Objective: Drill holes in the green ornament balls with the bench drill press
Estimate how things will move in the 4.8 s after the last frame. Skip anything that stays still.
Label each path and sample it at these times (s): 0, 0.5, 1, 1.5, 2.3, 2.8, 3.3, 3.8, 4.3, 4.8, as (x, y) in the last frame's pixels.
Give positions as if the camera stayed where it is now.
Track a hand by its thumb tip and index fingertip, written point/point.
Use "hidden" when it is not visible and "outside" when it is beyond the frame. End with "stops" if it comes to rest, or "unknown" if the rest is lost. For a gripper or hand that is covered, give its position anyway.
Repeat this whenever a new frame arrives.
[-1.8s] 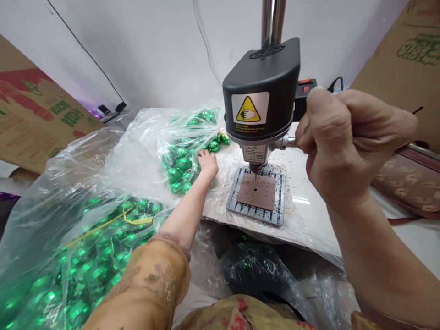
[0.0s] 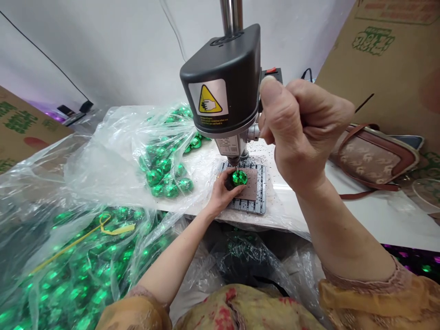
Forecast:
green ornament ball: (239, 178) (235, 179) (233, 179) (233, 180) (228, 241) hidden hidden hidden hidden hidden
green ornament ball: (196, 142) (196, 142) (196, 142) (196, 142) (196, 142) (202, 146) (208, 149) (229, 173) (236, 176) (239, 178)
metal drill press feed lever: (260, 132) (261, 136) (261, 140) (262, 143) (259, 141) (255, 130) (255, 128) (259, 134) stops
left hand: (245, 184)/(237, 169) (246, 184)/(237, 172) (245, 185)/(236, 173) (246, 184)/(236, 172) (235, 244)/(239, 241) unknown
right hand: (261, 82)/(277, 141) (260, 140)/(270, 175) (256, 156)/(287, 183) (253, 160)/(282, 186) (262, 89)/(269, 141) (258, 95)/(270, 143) (258, 90)/(272, 147) (257, 91)/(272, 143) (258, 88)/(276, 144) (256, 102)/(272, 153)

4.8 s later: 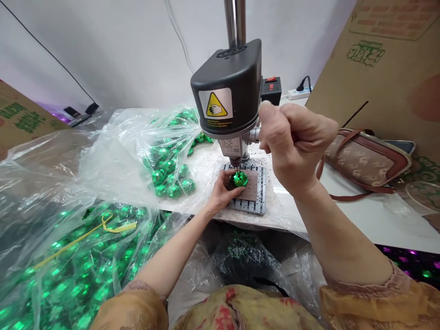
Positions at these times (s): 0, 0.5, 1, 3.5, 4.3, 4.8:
green ornament ball: (209, 138) (209, 138) (209, 138) (205, 153) (226, 173) (235, 176)
metal drill press feed lever: (259, 135) (262, 137) (264, 143) (256, 128) (260, 136) (260, 137)
left hand: (246, 187)/(236, 173) (245, 188)/(236, 176) (246, 188)/(236, 176) (213, 154)/(212, 153) (225, 170)/(226, 164) (239, 180)/(234, 166)
right hand: (258, 107)/(271, 152) (259, 143)/(282, 175) (256, 160)/(285, 184) (265, 97)/(271, 141) (265, 94)/(271, 142) (261, 89)/(270, 140)

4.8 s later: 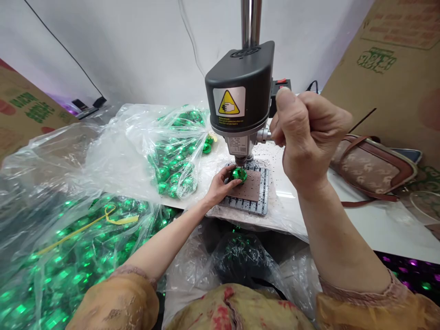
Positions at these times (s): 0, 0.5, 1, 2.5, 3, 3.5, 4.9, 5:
green ornament ball: (239, 174) (242, 177) (238, 177) (236, 236) hidden hidden hidden hidden
green ornament ball: (207, 148) (207, 148) (207, 148) (207, 148) (207, 148) hidden (244, 171) (244, 171)
left hand: (242, 179)/(238, 166) (248, 186)/(241, 171) (247, 186)/(241, 171) (240, 243)/(245, 236) (216, 170)/(220, 171) unknown
right hand: (277, 89)/(279, 140) (275, 101)/(280, 146) (271, 143)/(276, 172) (282, 84)/(285, 132) (283, 84)/(281, 133) (279, 86)/(283, 134) (275, 98)/(282, 145) (274, 115)/(278, 157)

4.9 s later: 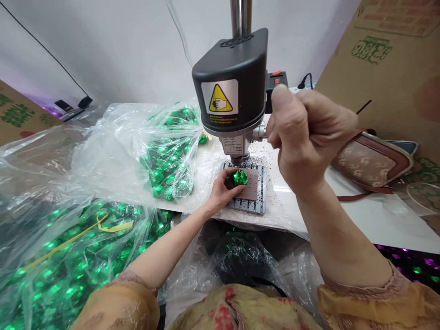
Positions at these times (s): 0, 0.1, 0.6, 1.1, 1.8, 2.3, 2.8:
green ornament ball: (240, 178) (240, 178) (237, 178) (236, 179) (231, 238) hidden hidden
metal drill press feed lever: (266, 133) (266, 133) (267, 138) (268, 145) (265, 140) (258, 131) (256, 122)
left hand: (246, 184)/(238, 170) (246, 185)/(237, 171) (246, 185)/(237, 174) (245, 185)/(237, 171) (233, 245)/(241, 247) (208, 152)/(212, 150) unknown
right hand: (273, 92)/(282, 145) (272, 111)/(278, 159) (269, 146)/(277, 179) (259, 167)/(287, 191) (286, 61)/(283, 128) (276, 76)/(283, 129) (333, 40)/(286, 128)

